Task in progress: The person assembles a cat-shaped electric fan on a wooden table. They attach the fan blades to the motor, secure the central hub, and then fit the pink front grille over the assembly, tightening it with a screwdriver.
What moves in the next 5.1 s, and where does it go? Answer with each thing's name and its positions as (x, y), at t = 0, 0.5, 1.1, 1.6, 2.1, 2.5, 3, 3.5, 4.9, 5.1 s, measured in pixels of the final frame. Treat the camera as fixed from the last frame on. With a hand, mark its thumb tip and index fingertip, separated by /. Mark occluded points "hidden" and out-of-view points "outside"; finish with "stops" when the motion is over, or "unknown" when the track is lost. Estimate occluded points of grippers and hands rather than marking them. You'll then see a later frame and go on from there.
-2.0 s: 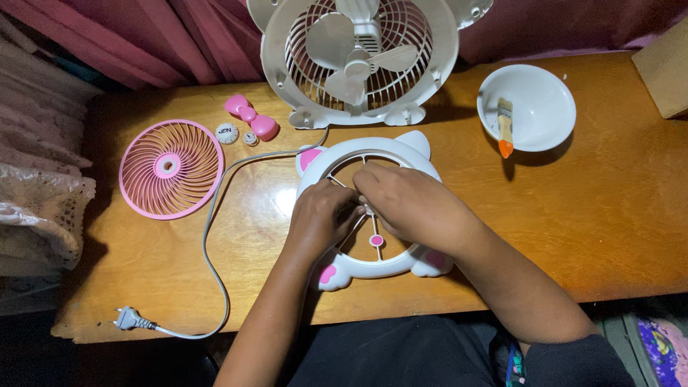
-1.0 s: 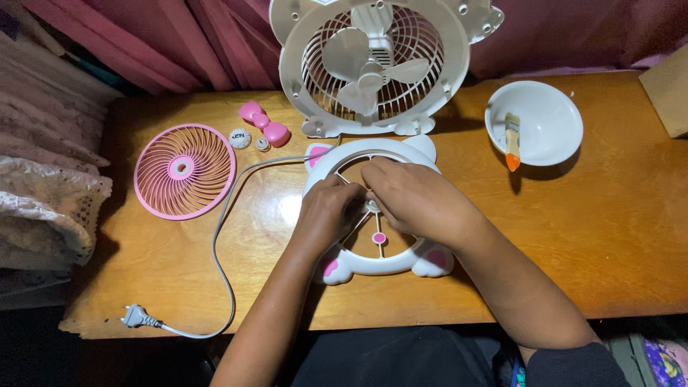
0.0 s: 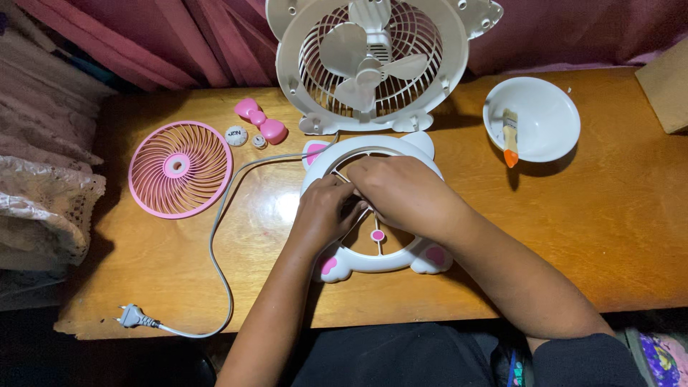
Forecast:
right hand: (364, 196)/(364, 183) (361, 190)/(370, 184) (365, 192)/(371, 178) (360, 192)/(373, 187) (389, 185)/(396, 178) (388, 190)/(397, 181) (390, 186)/(398, 179) (388, 188)/(394, 184) (385, 185)/(398, 186) (391, 187)/(391, 178)

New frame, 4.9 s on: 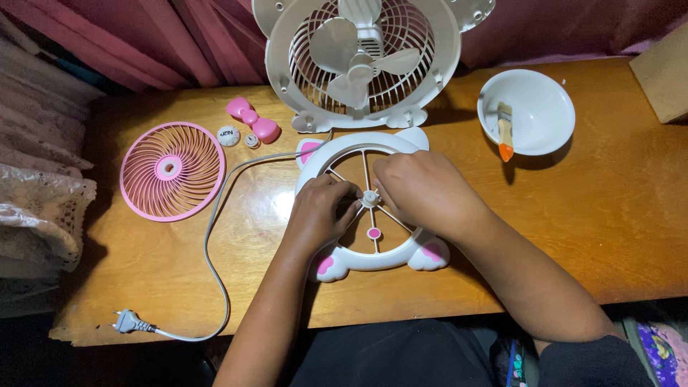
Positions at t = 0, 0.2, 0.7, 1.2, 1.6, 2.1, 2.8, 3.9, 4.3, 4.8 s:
left hand: (359, 207)/(354, 197) (358, 206)/(355, 196) (359, 208)/(354, 198) (362, 207)/(357, 195) (367, 210)/(370, 194) (377, 212)/(367, 193) (386, 218)/(366, 191) stops
right hand: (381, 183)/(394, 184) (387, 185)/(387, 176) (402, 184)/(395, 178) (395, 187)/(391, 178) (393, 192)/(386, 183) (387, 194)/(382, 185) (386, 200)/(380, 187) (401, 193)/(395, 187) (409, 197)/(407, 195) (398, 187)/(390, 181)

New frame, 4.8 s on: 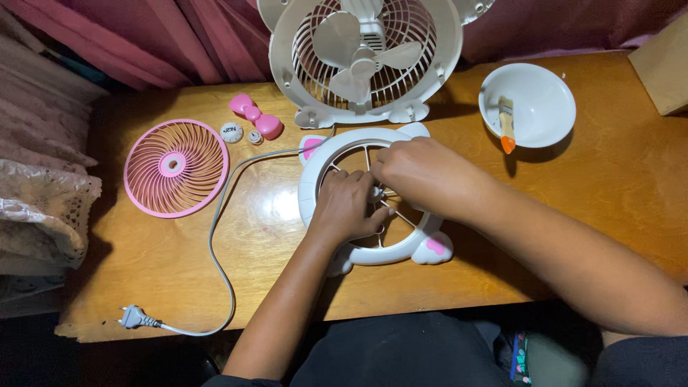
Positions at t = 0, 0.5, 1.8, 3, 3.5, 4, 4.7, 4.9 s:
left hand: (392, 213)/(372, 182) (390, 212)/(369, 185) (364, 211)/(369, 185) (367, 211)/(354, 198) stops
right hand: (402, 181)/(394, 175) (399, 181)/(399, 170) (396, 189)/(384, 177) (382, 194)/(380, 182) (381, 194)/(374, 187) (374, 196)/(374, 177) (385, 193)/(366, 169) (378, 186)/(373, 180)

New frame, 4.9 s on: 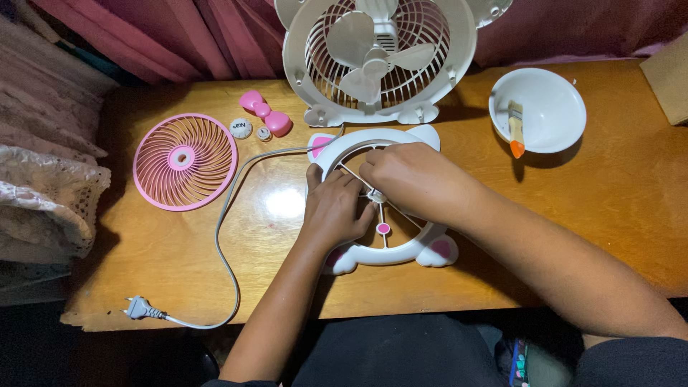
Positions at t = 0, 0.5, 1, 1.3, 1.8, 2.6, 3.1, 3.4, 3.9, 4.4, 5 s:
small metal hand tool: hidden hidden hidden (393, 189) (426, 172) (435, 167) (418, 167) (411, 168) (412, 169) (404, 174) (394, 185)
left hand: (373, 207)/(361, 194) (374, 207)/(361, 195) (373, 206)/(361, 194) (378, 205)/(361, 197) (373, 206)/(382, 190) (381, 202)/(380, 190) (385, 202)/(381, 190) (386, 203)/(380, 190) (385, 202)/(378, 189) (385, 202)/(378, 188) (368, 220)/(376, 184)
right hand: (387, 184)/(382, 177) (395, 183)/(386, 162) (391, 188)/(387, 182) (388, 181)/(406, 175) (421, 160)/(423, 175) (417, 169)/(419, 163) (405, 173)/(411, 170) (399, 174)/(405, 171) (400, 174)/(406, 170) (392, 186)/(397, 165) (408, 188)/(396, 179)

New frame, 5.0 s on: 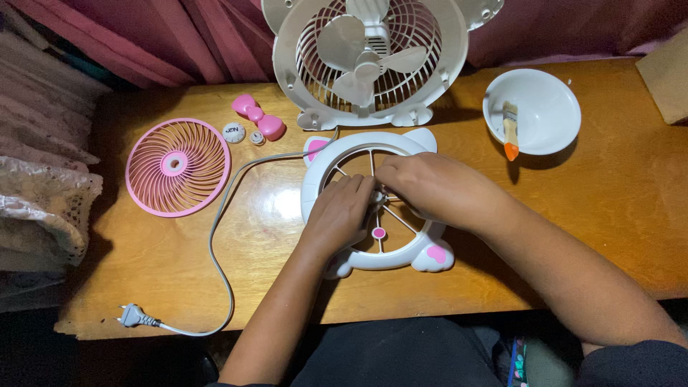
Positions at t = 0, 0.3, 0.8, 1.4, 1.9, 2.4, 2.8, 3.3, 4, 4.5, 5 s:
small metal hand tool: (387, 188) (388, 190) (387, 192) (383, 191) hidden hidden hidden (379, 194) (440, 170) (412, 186) (390, 191)
left hand: (364, 223)/(370, 187) (363, 222)/(368, 189) (364, 213)/(368, 189) (371, 209)/(363, 188) (369, 209)/(366, 184) (368, 209)/(367, 191) (367, 209)/(372, 186) (372, 209)/(364, 190) stops
right hand: (401, 190)/(389, 182) (405, 194)/(398, 183) (390, 187)/(400, 188) (384, 195)/(377, 180) (389, 198)/(360, 188) (377, 192)/(361, 185) (381, 197)/(378, 194) (375, 186)/(393, 189) (414, 163)/(422, 165) (405, 187)/(406, 179) (406, 198)/(398, 185)

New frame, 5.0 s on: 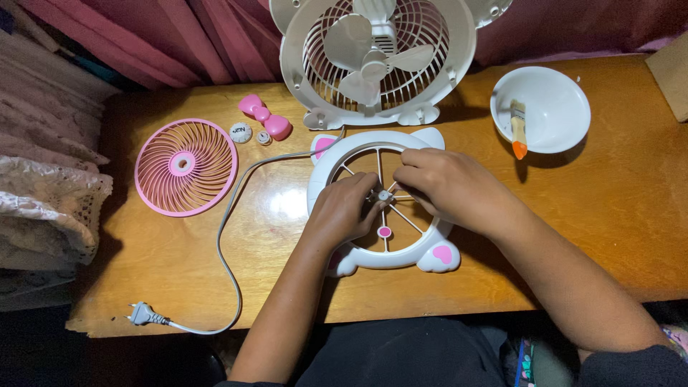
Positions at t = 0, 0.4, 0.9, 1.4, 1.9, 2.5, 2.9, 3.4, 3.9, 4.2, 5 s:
right hand: (414, 196)/(406, 183) (412, 194)/(403, 185) (407, 193)/(399, 186) (392, 184)/(409, 186) (413, 187)/(406, 183) (415, 199)/(413, 193) (412, 193)/(410, 191) (398, 190)/(390, 181) (393, 190)/(383, 183) (393, 191)/(381, 184) (388, 190)/(379, 184)

